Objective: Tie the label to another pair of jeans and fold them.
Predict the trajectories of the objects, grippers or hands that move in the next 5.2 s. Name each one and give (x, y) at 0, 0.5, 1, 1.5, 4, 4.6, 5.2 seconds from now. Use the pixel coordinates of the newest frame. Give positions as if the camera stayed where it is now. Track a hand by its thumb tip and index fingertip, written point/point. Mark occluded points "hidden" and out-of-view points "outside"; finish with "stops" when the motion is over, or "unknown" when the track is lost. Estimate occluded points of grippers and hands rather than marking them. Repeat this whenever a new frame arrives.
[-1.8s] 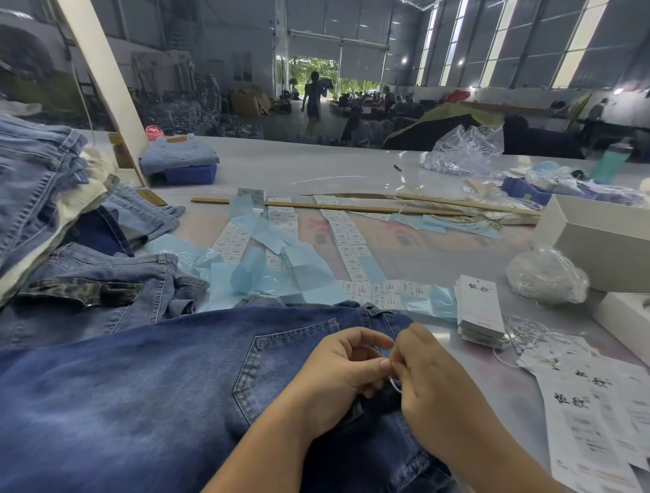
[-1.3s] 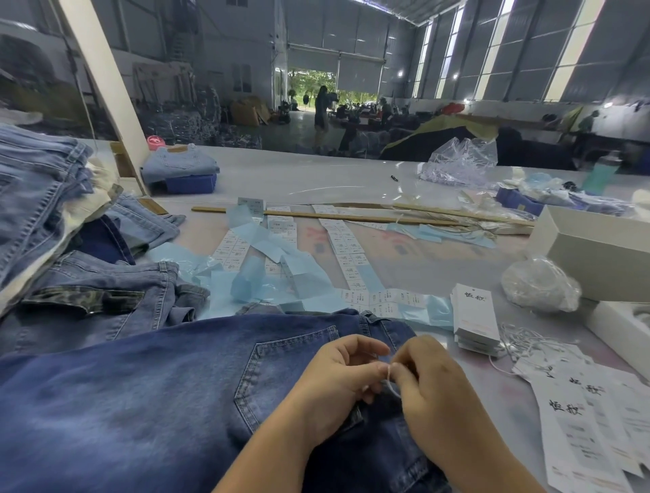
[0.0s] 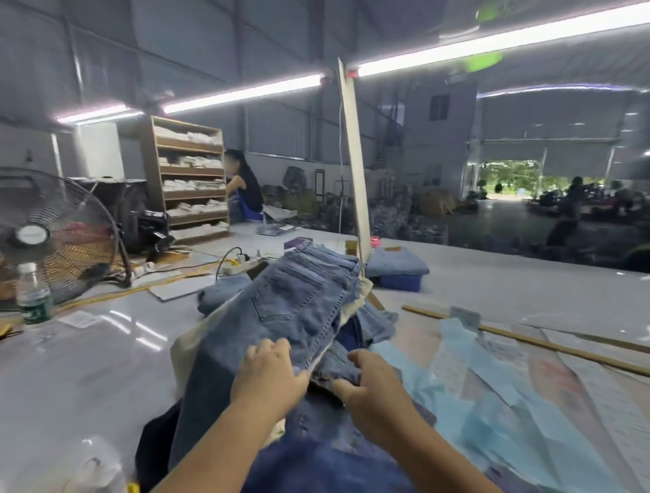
light blue jeans: (259, 330) (261, 322) (267, 323) (273, 328) outside outside outside
left hand: (306, 366)/(289, 352) (295, 339)/(284, 329) (258, 345)/(267, 336) (318, 364)/(293, 322) outside outside outside
right hand: (337, 373)/(343, 354) (309, 339)/(319, 325) (318, 331)/(322, 328) (342, 310)/(363, 297) outside outside outside

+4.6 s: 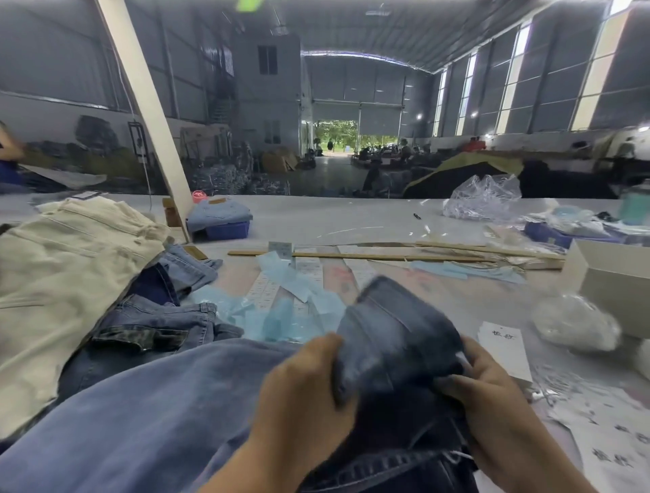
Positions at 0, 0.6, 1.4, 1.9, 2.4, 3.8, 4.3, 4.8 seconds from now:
light blue jeans: (218, 407) (242, 415) (280, 426) (241, 430) (249, 424) (218, 415) (237, 420) (180, 447)
left hand: (356, 378)/(344, 368) (423, 478)/(406, 398) (140, 402)/(102, 401) (123, 368)/(112, 376) (79, 441)/(57, 400) (347, 382)/(357, 392) (259, 324)/(278, 329) (293, 388)/(258, 308)
right hand: (426, 387)/(420, 336) (473, 367)/(462, 365) (192, 398)/(212, 352) (164, 388)/(182, 346) (162, 432)/(175, 379) (329, 381)/(302, 326) (315, 398)/(322, 406) (255, 471)/(278, 479)

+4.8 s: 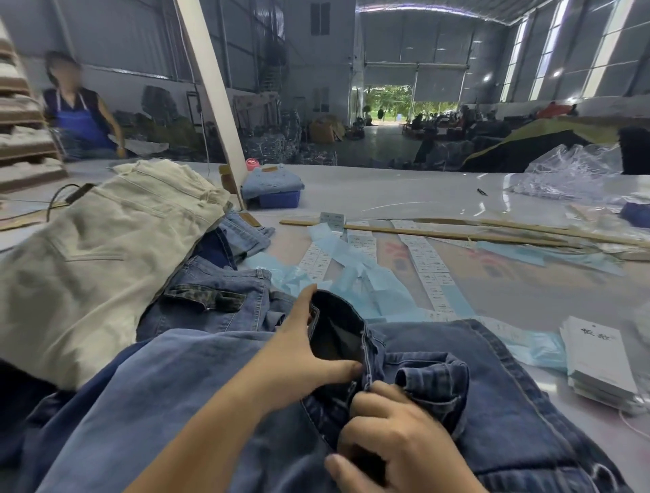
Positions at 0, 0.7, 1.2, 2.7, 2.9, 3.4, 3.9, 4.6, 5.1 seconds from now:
light blue jeans: (249, 412) (244, 416) (269, 418) (295, 422) (285, 423) (285, 425) (309, 449) (285, 441) (259, 427)
left hand: (361, 368)/(322, 279) (369, 373)/(330, 282) (391, 383)/(362, 285) (484, 421)/(457, 374) (413, 376)/(425, 363) (399, 346)/(405, 356) (440, 347)/(429, 369) (431, 380)/(427, 368) (326, 460)/(354, 398)
right hand: (324, 449)/(346, 460) (398, 400)/(420, 338) (433, 344)/(446, 351) (466, 391)/(450, 360) (466, 401)/(452, 363) (470, 437)/(437, 413) (489, 349)/(473, 404) (418, 465)/(455, 407) (370, 465)/(443, 358)

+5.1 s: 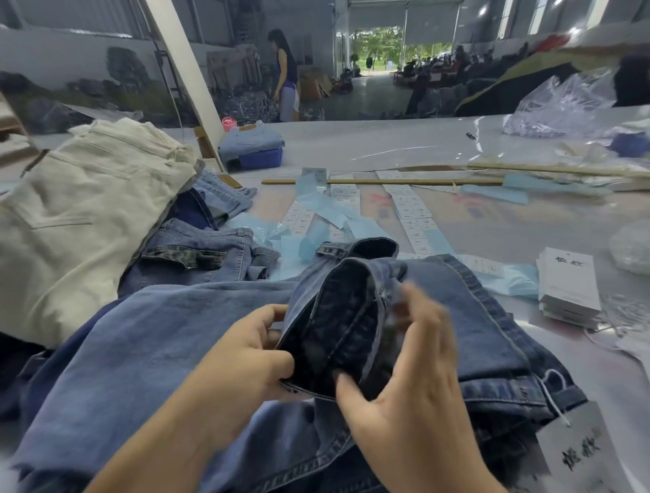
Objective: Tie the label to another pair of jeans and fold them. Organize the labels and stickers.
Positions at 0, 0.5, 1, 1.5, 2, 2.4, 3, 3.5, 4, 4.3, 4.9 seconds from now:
light blue jeans: (223, 356) (230, 361) (250, 379) (263, 387) (261, 384) (255, 387) (259, 334) (270, 323) (291, 321) (310, 314) (432, 278)
left hand: (294, 382)/(321, 327) (321, 306)/(346, 272) (322, 253)/(332, 268) (301, 283)/(309, 292) (363, 270)/(339, 288) (305, 282)/(309, 283) (447, 265)/(416, 220) (453, 269)/(441, 246) (475, 266)/(445, 223) (498, 275)/(466, 278) (427, 232)/(431, 231)
right hand: (333, 382)/(396, 278) (363, 336)/(387, 259) (354, 354)/(391, 333) (466, 299)/(469, 304) (438, 317)/(440, 287) (478, 328)/(460, 279) (432, 351)/(428, 273) (487, 347)/(446, 279) (474, 266)/(465, 255) (475, 271)/(475, 268) (445, 239)/(441, 229)

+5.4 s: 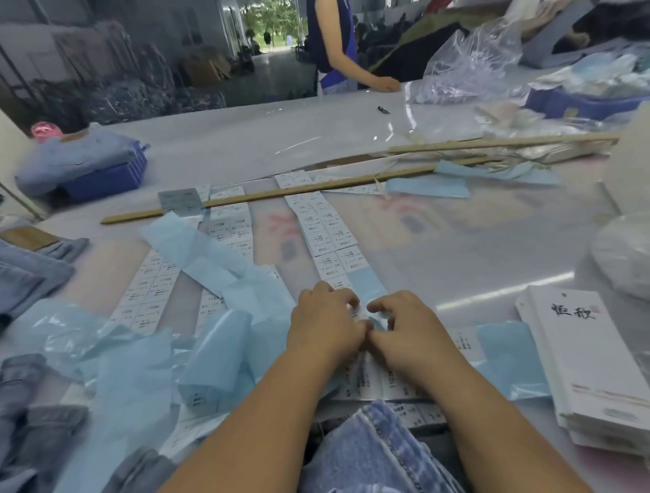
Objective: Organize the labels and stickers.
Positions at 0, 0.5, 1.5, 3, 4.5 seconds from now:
small white sticker: hidden (355, 310) (356, 315) (339, 311) (360, 290)
left hand: (368, 316)/(360, 300) (365, 314)/(362, 297) (367, 311)/(370, 309) (343, 291)/(339, 300) (351, 275)/(358, 264)
right hand: (367, 322)/(365, 299) (364, 321)/(365, 299) (374, 312)/(378, 285) (391, 301)/(388, 280) (358, 297)/(370, 282)

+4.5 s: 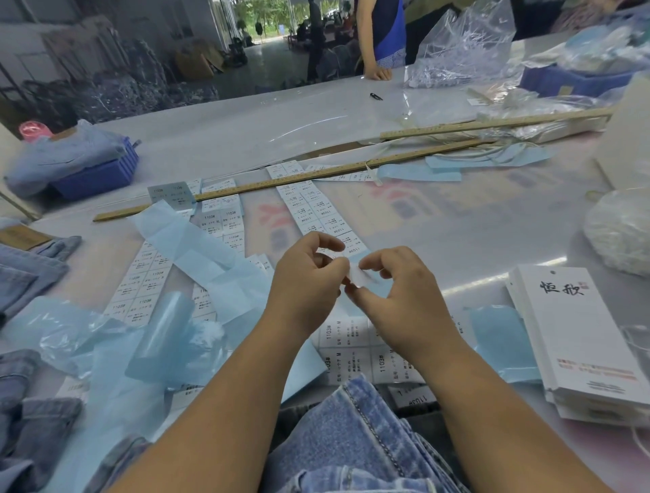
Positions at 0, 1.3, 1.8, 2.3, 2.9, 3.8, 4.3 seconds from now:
blue-backed sticker strip: (320, 224) (348, 229) stops
small white sticker: (347, 274) (627, 299) (587, 315) (583, 322) (578, 324) stops
white tag string with clasp: hidden hidden hidden hidden hidden (637, 349) (638, 336)
left hand: (338, 261)/(344, 249) (592, 254)/(567, 273) (554, 277)/(541, 301) (564, 288)/(546, 301) (570, 303)/(531, 273) (545, 299)/(517, 309) (546, 286)/(531, 302)
right hand: (345, 282)/(357, 267) (644, 303)/(644, 317) (606, 318)/(616, 331) (596, 319)/(615, 335) (580, 320)/(615, 334) outside/(632, 339) outside/(626, 378)

